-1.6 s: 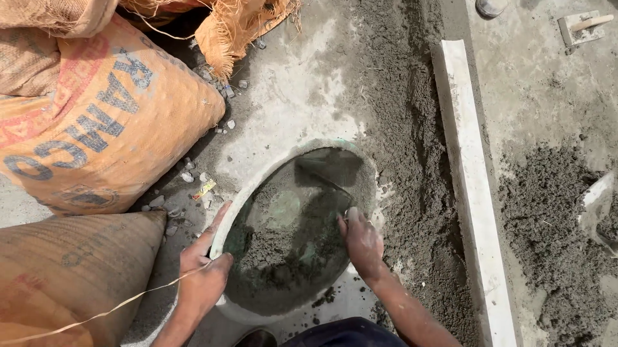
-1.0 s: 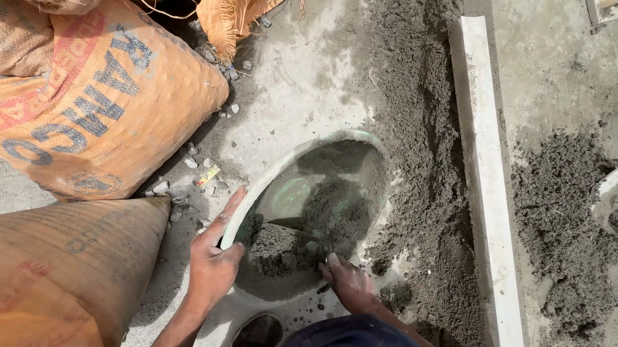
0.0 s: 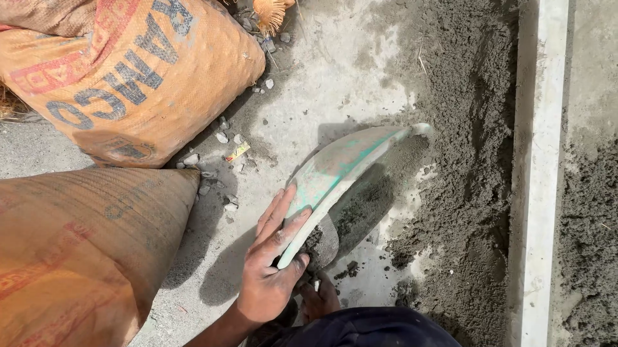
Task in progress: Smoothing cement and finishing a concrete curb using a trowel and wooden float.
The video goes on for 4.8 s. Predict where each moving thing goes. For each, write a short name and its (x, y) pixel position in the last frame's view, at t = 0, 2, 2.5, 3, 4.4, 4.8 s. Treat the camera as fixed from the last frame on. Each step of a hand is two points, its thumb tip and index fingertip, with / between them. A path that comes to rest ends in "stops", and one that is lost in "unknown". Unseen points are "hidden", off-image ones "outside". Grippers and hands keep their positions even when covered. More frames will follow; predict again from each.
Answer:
green plastic mortar basin: (346, 193) hidden hidden (403, 145) outside outside
steel trowel with orange handle: (321, 246) (323, 219) (393, 192) (576, 231) outside (457, 302)
right hand: (305, 281)/(310, 272) (352, 266)/(356, 260) (404, 235)/(405, 236) (541, 284)/(542, 279) outside outside

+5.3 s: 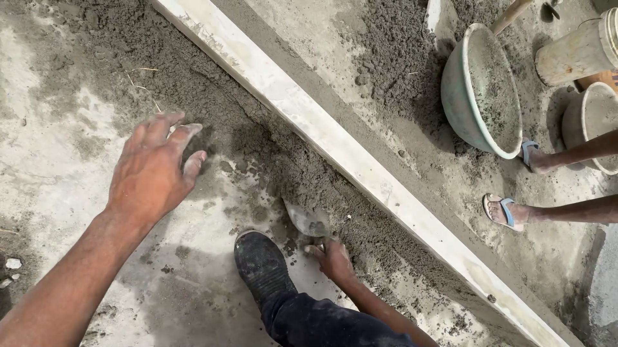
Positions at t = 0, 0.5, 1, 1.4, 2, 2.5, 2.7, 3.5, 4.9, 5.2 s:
steel trowel with orange handle: (309, 222) (342, 190) (371, 210) (365, 221) (309, 181) (330, 182) (328, 201) (354, 225) (292, 236) (310, 191)
left hand: (199, 160)/(188, 130) (304, 111)/(292, 73) (291, 109)/(280, 92) (300, 111)/(281, 76) (294, 87)/(282, 77) (292, 94)/(286, 86) (291, 98)/(285, 90) (292, 100)/(289, 84) (299, 100)/(293, 78) (298, 95)/(290, 77)
right hand: (310, 250)/(315, 252) (336, 220)/(334, 227) (363, 244)/(363, 254) (352, 256)/(360, 258) (290, 201)/(297, 207) (314, 215)/(317, 219) (315, 229)/(321, 238) (343, 257)/(352, 264) (268, 193)/(267, 194) (291, 206)/(287, 214)

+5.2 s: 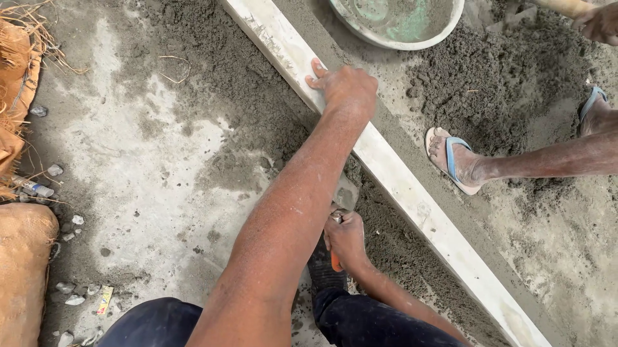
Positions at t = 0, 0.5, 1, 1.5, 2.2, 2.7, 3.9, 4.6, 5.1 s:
steel trowel with orange handle: (343, 202) (260, 117) (292, 118) (262, 129) (266, 81) (258, 115) (227, 38) (229, 102) (275, 115)
left hand: (346, 106)/(341, 86) (341, 116)/(332, 70) (333, 113)/(332, 65) (344, 112)/(341, 62) (337, 114)/(336, 66) (338, 112)/(337, 58) (344, 111)/(342, 71) (348, 120)/(343, 75) (346, 115)/(342, 73)
right hand: (322, 214)/(316, 222) (244, 149)/(256, 153) (282, 153)/(291, 161) (249, 164)/(260, 165) (247, 142)/(258, 144) (250, 147)/(259, 148) (210, 72)/(224, 77) (219, 131)/(229, 131) (261, 148)/(275, 155)

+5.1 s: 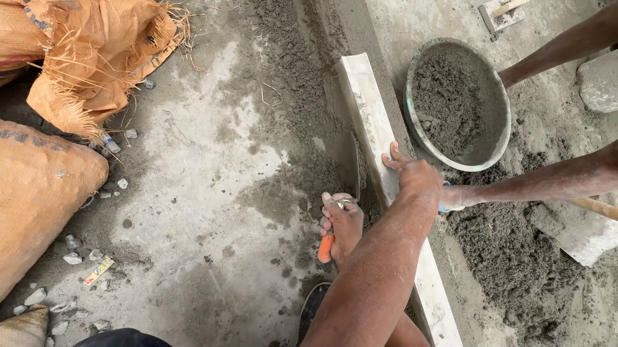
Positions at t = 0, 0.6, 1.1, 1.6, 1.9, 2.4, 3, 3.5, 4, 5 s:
steel trowel with orange handle: (350, 175) (314, 102) (340, 118) (321, 126) (341, 152) (332, 174) (324, 117) (344, 145) (342, 173) (366, 277)
right hand: (326, 196)/(334, 206) (288, 130)/(299, 134) (315, 144)/(325, 149) (294, 150)/(302, 154) (311, 175)/(322, 177) (303, 202)/(312, 203) (294, 140)/(303, 142) (308, 173)/(317, 173) (310, 199)/(321, 199) (340, 291)/(341, 296)

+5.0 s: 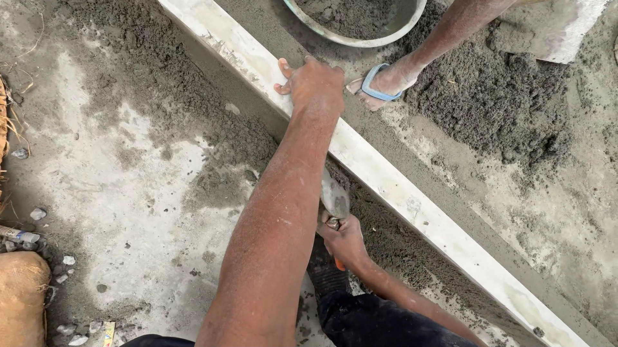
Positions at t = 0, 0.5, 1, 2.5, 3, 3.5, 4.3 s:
steel trowel with orange handle: (334, 200) (350, 205) (358, 220) (425, 265) hidden hidden hidden
left hand: (323, 101)/(321, 78) (324, 106)/(317, 83) (321, 104)/(313, 86) (331, 129)/(336, 73) (365, 87)/(348, 59) outside (344, 182)/(312, 135)
right hand: (315, 224)/(319, 227) (338, 241)/(342, 243) (346, 252)/(353, 252) (434, 304)/(443, 296) unknown

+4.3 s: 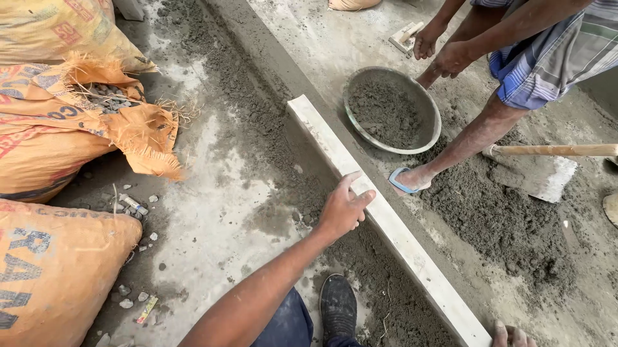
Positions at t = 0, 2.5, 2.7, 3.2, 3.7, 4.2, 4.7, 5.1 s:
large pale rectangular float: hidden (469, 88) (459, 104) (447, 102) (328, 177) (329, 167) (320, 173) (322, 191)
left hand: (372, 190)/(356, 170) (403, 74)/(396, 85) (418, 82)/(413, 92) outside/(509, 16) (357, 80)/(356, 87) (311, 147)/(313, 147) (310, 176)/(310, 174) (306, 188)/(304, 192)

